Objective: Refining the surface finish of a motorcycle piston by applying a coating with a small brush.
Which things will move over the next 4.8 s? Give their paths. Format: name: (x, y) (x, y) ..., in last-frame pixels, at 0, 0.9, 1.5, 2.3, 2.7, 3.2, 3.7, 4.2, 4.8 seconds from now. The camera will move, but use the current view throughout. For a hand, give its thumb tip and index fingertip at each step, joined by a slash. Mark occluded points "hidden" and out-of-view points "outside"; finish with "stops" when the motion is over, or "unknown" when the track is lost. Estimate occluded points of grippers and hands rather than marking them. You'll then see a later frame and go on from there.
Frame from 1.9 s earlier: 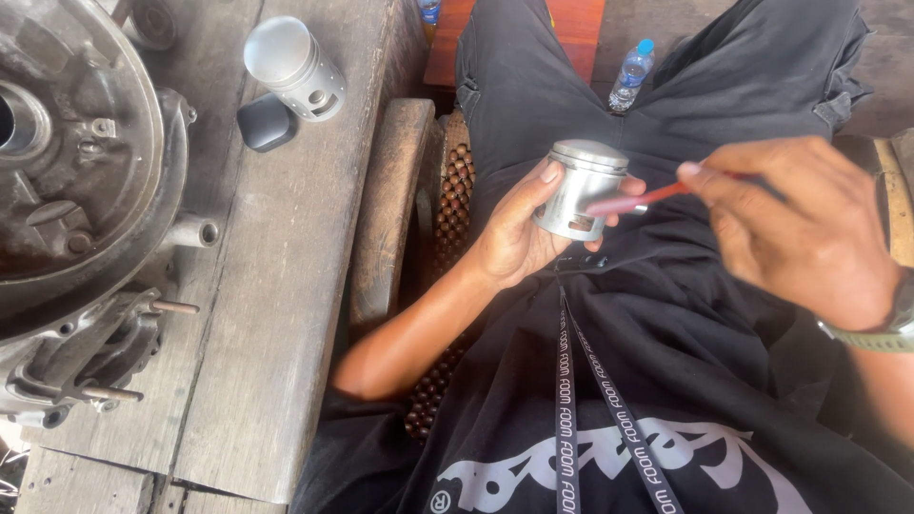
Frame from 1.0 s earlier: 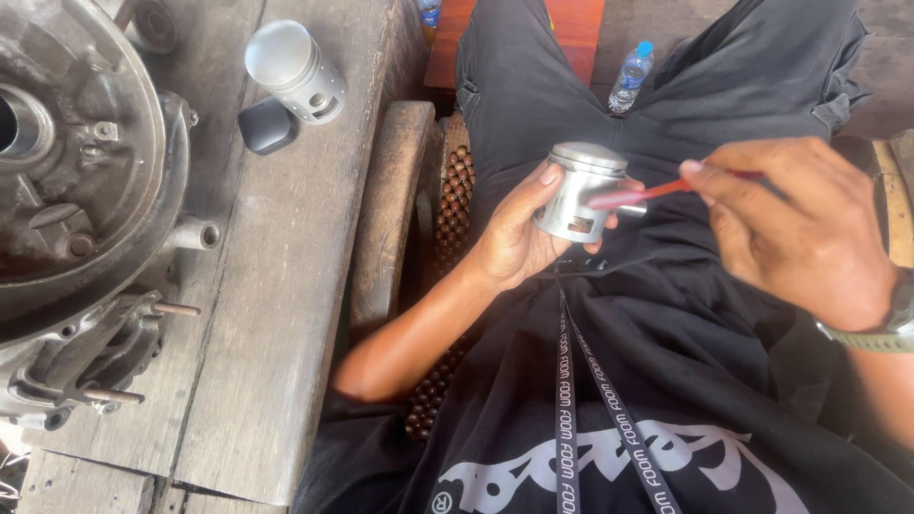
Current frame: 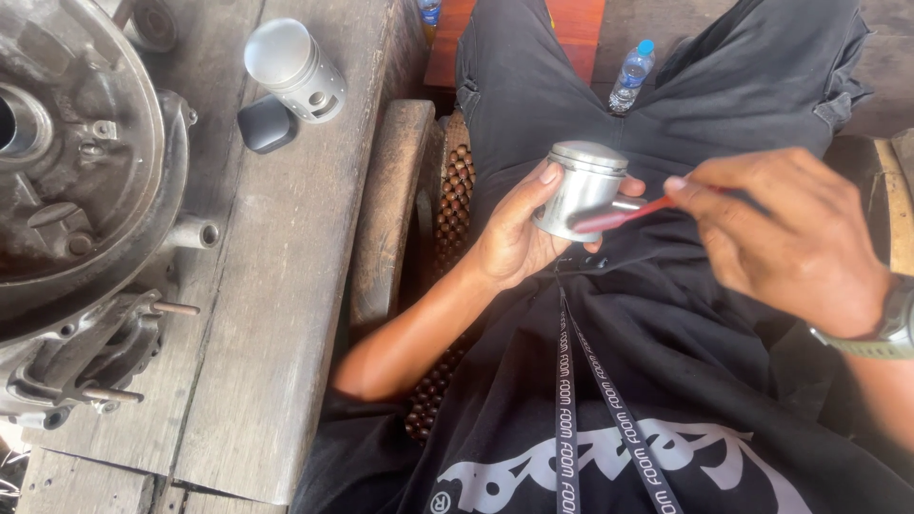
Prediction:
small red brush: (647, 208) (667, 187) (645, 212) (647, 209) (649, 209) (667, 188) (657, 197) (641, 214) (663, 192)
right hand: (714, 191)/(679, 191) (728, 181)/(691, 175) (711, 195)/(678, 194) (711, 195)/(679, 191) (711, 193)/(680, 190) (726, 181)/(692, 177) (716, 191)/(684, 186) (706, 196)/(674, 197) (725, 183)/(687, 181)

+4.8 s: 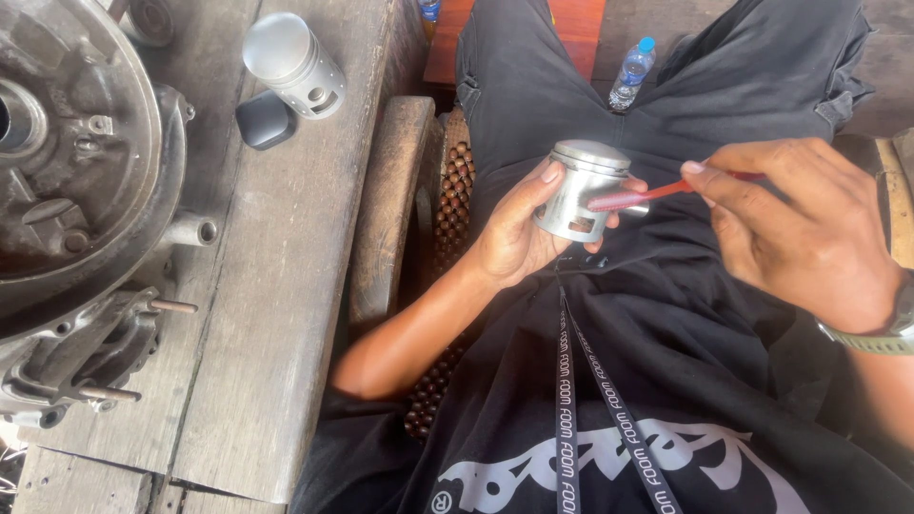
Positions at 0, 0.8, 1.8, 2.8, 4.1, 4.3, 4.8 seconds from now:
small red brush: (664, 191) (658, 196) (653, 203) (640, 214) (654, 201) (647, 207) (641, 214)
right hand: (727, 182)/(689, 180) (720, 186)/(686, 183) (715, 190)/(684, 188) (706, 199)/(671, 198) (718, 187)/(684, 184) (713, 192)/(678, 192) (710, 194)/(674, 192)

